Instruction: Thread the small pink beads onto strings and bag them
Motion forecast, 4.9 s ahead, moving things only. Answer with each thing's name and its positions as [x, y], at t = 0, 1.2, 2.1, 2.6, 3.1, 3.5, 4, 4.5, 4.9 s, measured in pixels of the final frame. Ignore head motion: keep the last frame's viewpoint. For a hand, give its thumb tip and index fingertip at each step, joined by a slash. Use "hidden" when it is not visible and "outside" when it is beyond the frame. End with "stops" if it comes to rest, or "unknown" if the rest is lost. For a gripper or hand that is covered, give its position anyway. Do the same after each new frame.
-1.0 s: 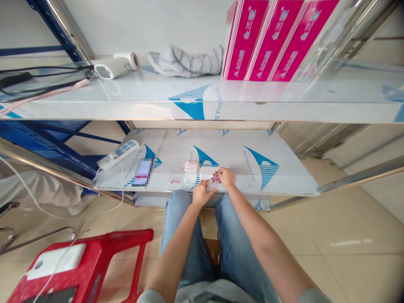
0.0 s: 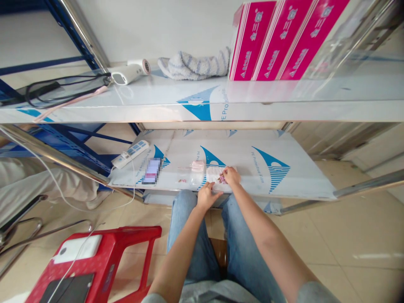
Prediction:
left hand: [222, 193]/[215, 183] [218, 181]/[214, 175] [214, 176]/[212, 178] [216, 177]/[213, 179] [212, 179]/[209, 181] [212, 178]/[209, 180] [214, 181]/[212, 181] [218, 185]/[216, 185] [218, 182]/[217, 183]
right hand: [225, 170]/[224, 172] [216, 180]/[216, 182] [224, 178]/[223, 172] [224, 179]/[224, 175] [215, 182]/[216, 179] [218, 178]/[217, 179] [215, 181]/[217, 184] [218, 185]/[218, 186] [219, 183]/[219, 185]

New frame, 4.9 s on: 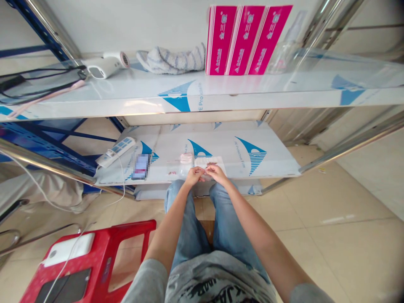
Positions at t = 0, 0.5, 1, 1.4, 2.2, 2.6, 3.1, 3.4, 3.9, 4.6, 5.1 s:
small clear plastic bag: [205, 175] [204, 171] [207, 172] [177, 165] [173, 168] stops
small clear plastic bag: hidden hidden hidden hidden hidden hidden hidden hidden [188, 168] [198, 170] [201, 169]
left hand: [205, 171]/[204, 172] [203, 164]/[202, 165] [207, 169]/[205, 169] [176, 162]/[177, 164] [182, 167]/[178, 162] [192, 167]/[184, 164] [191, 170]/[183, 166] [189, 169]/[184, 166] [192, 169]/[191, 164] [205, 175]/[198, 161] [204, 174]/[199, 164]
right hand: [205, 171]/[206, 173] [206, 166]/[207, 169] [210, 167]/[211, 172] [215, 162]/[215, 163] [214, 164]/[214, 166] [216, 163]/[216, 162] [216, 162]/[215, 162] [216, 162]/[216, 161] [207, 163]/[207, 163] [202, 167]/[202, 169] [206, 164]/[205, 164]

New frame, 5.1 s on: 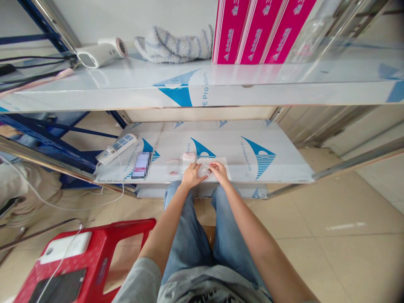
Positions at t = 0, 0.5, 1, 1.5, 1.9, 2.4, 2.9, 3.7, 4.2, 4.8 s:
right hand: [209, 166]/[208, 166] [222, 168]/[223, 169] [221, 169]/[222, 170] [208, 169]/[208, 170] [207, 169]/[206, 169] [221, 168]/[220, 167] [222, 169]/[221, 168] [207, 170]/[207, 170] [217, 168]/[217, 168] [218, 172]/[219, 172]

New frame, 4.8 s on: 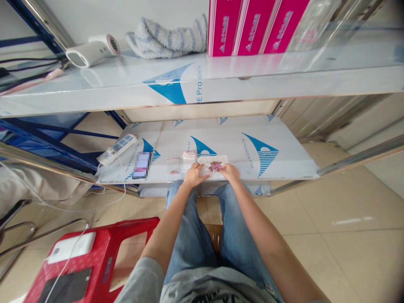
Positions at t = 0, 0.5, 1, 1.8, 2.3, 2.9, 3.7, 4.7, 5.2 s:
left hand: [209, 176]/[205, 165] [209, 176]/[205, 166] [210, 176]/[206, 166] [205, 167]/[201, 163] [206, 168]/[201, 163] [208, 170]/[203, 165] stops
right hand: [219, 170]/[221, 170] [217, 169]/[220, 171] [212, 168]/[211, 170] [220, 167]/[221, 168] [218, 170]/[220, 170] [218, 168]/[220, 170] [219, 168]/[220, 169] [210, 167]/[209, 168] [221, 166]/[220, 167]

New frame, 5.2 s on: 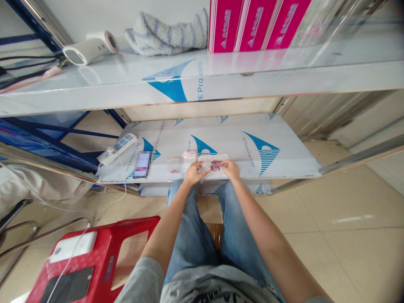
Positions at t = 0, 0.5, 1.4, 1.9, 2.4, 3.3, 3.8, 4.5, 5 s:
right hand: [221, 165]/[221, 166] [222, 166]/[222, 165] [221, 165]/[222, 166] [216, 163]/[215, 164] [216, 163]/[216, 162] [214, 162]/[216, 162] [210, 165]/[209, 165] [215, 170]/[214, 165] [213, 174]/[212, 171]

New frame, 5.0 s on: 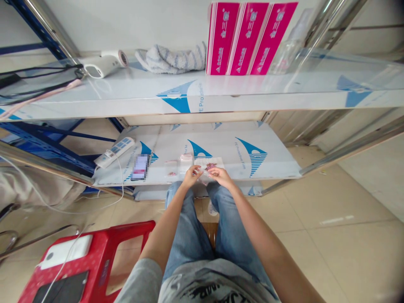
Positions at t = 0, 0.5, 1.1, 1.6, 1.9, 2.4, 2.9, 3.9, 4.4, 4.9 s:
small clear plastic bag: [205, 176] [205, 178] [200, 178] [203, 178] [206, 178] [208, 178] [209, 178] [167, 167] stops
left hand: [203, 172]/[201, 169] [203, 173]/[201, 173] [197, 175]/[196, 176] [200, 172]/[199, 176] [204, 170]/[204, 173] [208, 171]/[207, 173] [206, 170]/[209, 174] [169, 165]/[165, 160] [177, 168]/[176, 161] [185, 161]/[186, 159]
right hand: [209, 175]/[208, 172] [209, 174]/[209, 174] [204, 175]/[205, 176] [203, 173]/[204, 174] [204, 171]/[205, 173] [210, 172]/[211, 175] [211, 169]/[211, 174] [216, 165]/[216, 168] stops

